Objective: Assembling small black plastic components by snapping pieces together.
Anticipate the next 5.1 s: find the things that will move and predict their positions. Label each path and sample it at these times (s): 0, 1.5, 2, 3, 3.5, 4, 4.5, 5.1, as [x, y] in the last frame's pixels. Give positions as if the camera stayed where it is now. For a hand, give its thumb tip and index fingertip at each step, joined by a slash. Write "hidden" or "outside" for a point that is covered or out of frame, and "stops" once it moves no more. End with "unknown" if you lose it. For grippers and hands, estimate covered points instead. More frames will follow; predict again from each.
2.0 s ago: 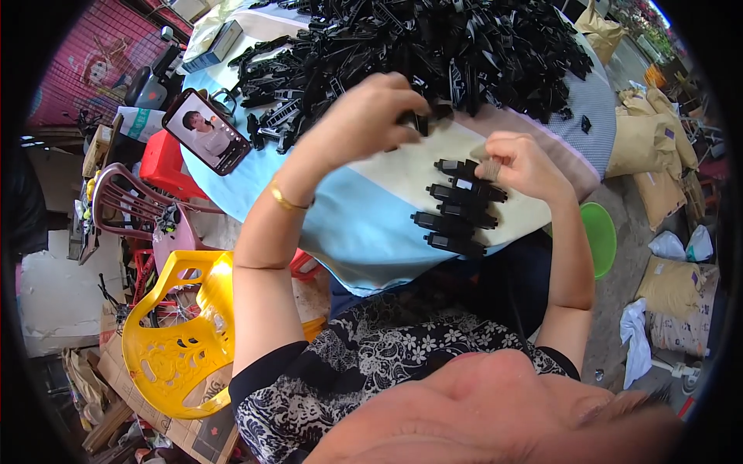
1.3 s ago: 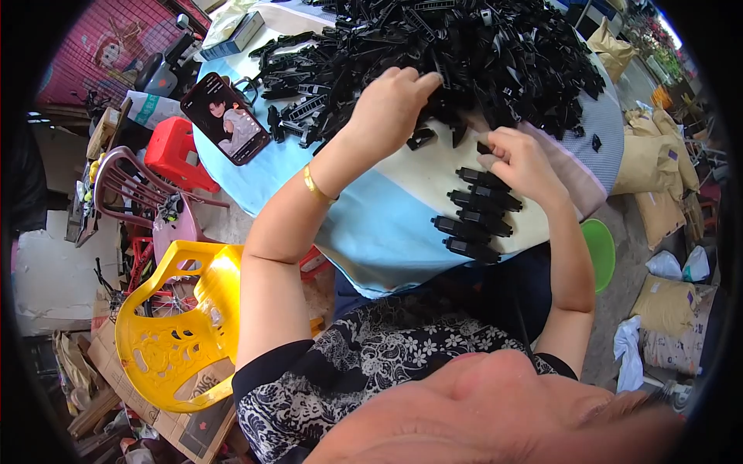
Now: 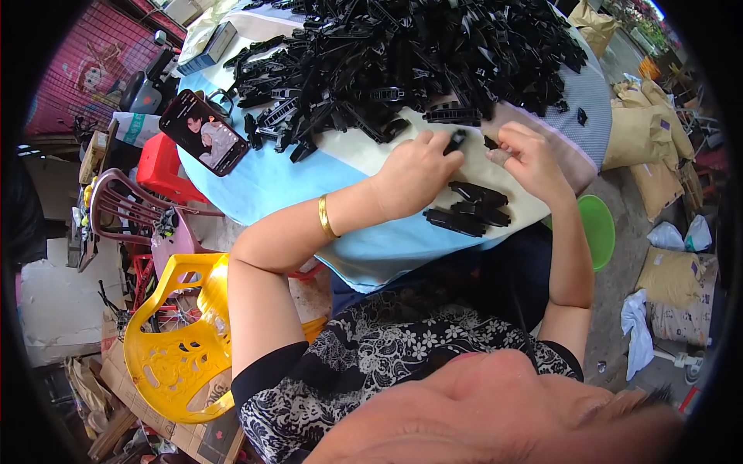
black plastic assembly: [450, 115] [463, 116] [441, 138] [465, 149] [465, 167] [470, 175] stops
black plastic assembly: hidden hidden hidden hidden hidden [467, 117] [454, 153] [452, 149]
small black plastic clip: hidden hidden hidden hidden hidden hidden [437, 112] [491, 152]
left hand: [448, 174]/[448, 163] [441, 129]/[445, 111] [428, 141]/[437, 128] [438, 153]/[439, 144] [443, 169]/[445, 159] [442, 138]/[444, 109] [438, 163]/[437, 149] [437, 162]/[435, 147]
right hand: [493, 160]/[500, 152] [479, 131]/[471, 104] [499, 153]/[488, 128] [501, 158]/[492, 145] [471, 150]/[468, 140] [482, 136]/[479, 121] [456, 120]/[444, 108] [506, 154]/[487, 143]

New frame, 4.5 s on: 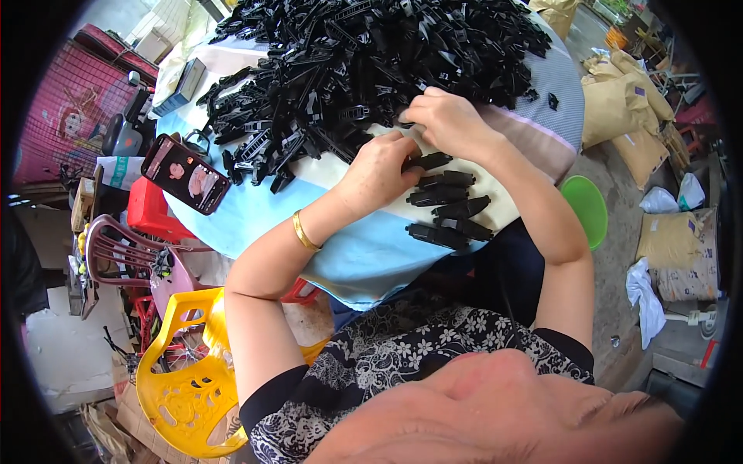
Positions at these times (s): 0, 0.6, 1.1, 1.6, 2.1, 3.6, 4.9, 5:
black plastic assembly: [427, 161] [422, 159] [428, 158] [433, 157] [441, 178] stops
black plastic assembly: hidden hidden hidden hidden [363, 108] [435, 154] [441, 167] [441, 167]
black plastic assembly: hidden hidden hidden hidden hidden hidden [401, 131] [430, 130]
small black plastic clip: [407, 122] [466, 153] [462, 139] hidden hidden hidden hidden hidden
small black plastic clip: hidden hidden hidden hidden hidden hidden [490, 135] [471, 120]
left hand: [415, 173]/[411, 159] [413, 172]/[410, 157] [420, 168]/[417, 153] [424, 168]/[420, 157] [361, 116]/[360, 96] [422, 164]/[416, 153] [381, 148]/[387, 126] [417, 144]/[420, 120]
right hand: [427, 127]/[414, 117] [481, 153]/[461, 145] [474, 150]/[473, 139] [461, 157]/[453, 149] [549, 105]/[555, 99] [459, 147]/[454, 140] [481, 123]/[482, 121] [470, 114]/[465, 108]

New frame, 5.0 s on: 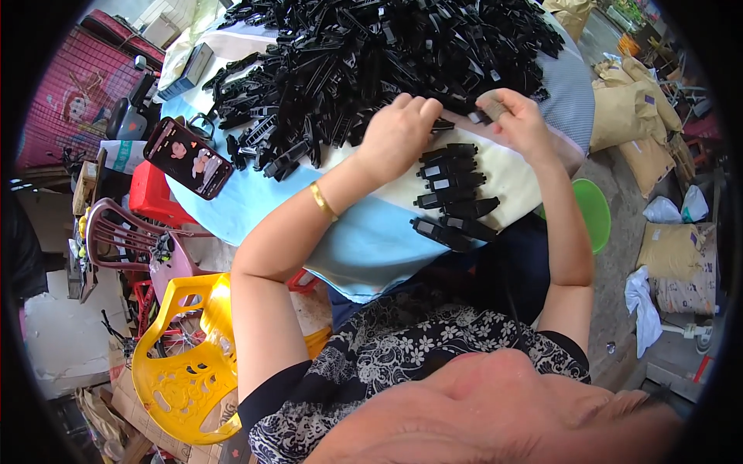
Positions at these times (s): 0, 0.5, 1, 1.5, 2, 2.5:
black plastic assembly: [437, 124] [447, 140] [443, 137] [435, 138] [435, 145] [461, 212]
small black plastic clip: [478, 116] [465, 135] hidden hidden hidden hidden
left hand: [423, 137]/[427, 113] [419, 160]/[432, 147] [426, 150]/[416, 139] [422, 151]/[416, 137] [425, 157]/[422, 145] [444, 258]/[450, 186]
right hand: [477, 109]/[472, 103] [466, 143]/[462, 130] [467, 136]/[466, 124] [455, 139]/[451, 121] [449, 150]/[450, 137] [450, 238]/[458, 184]

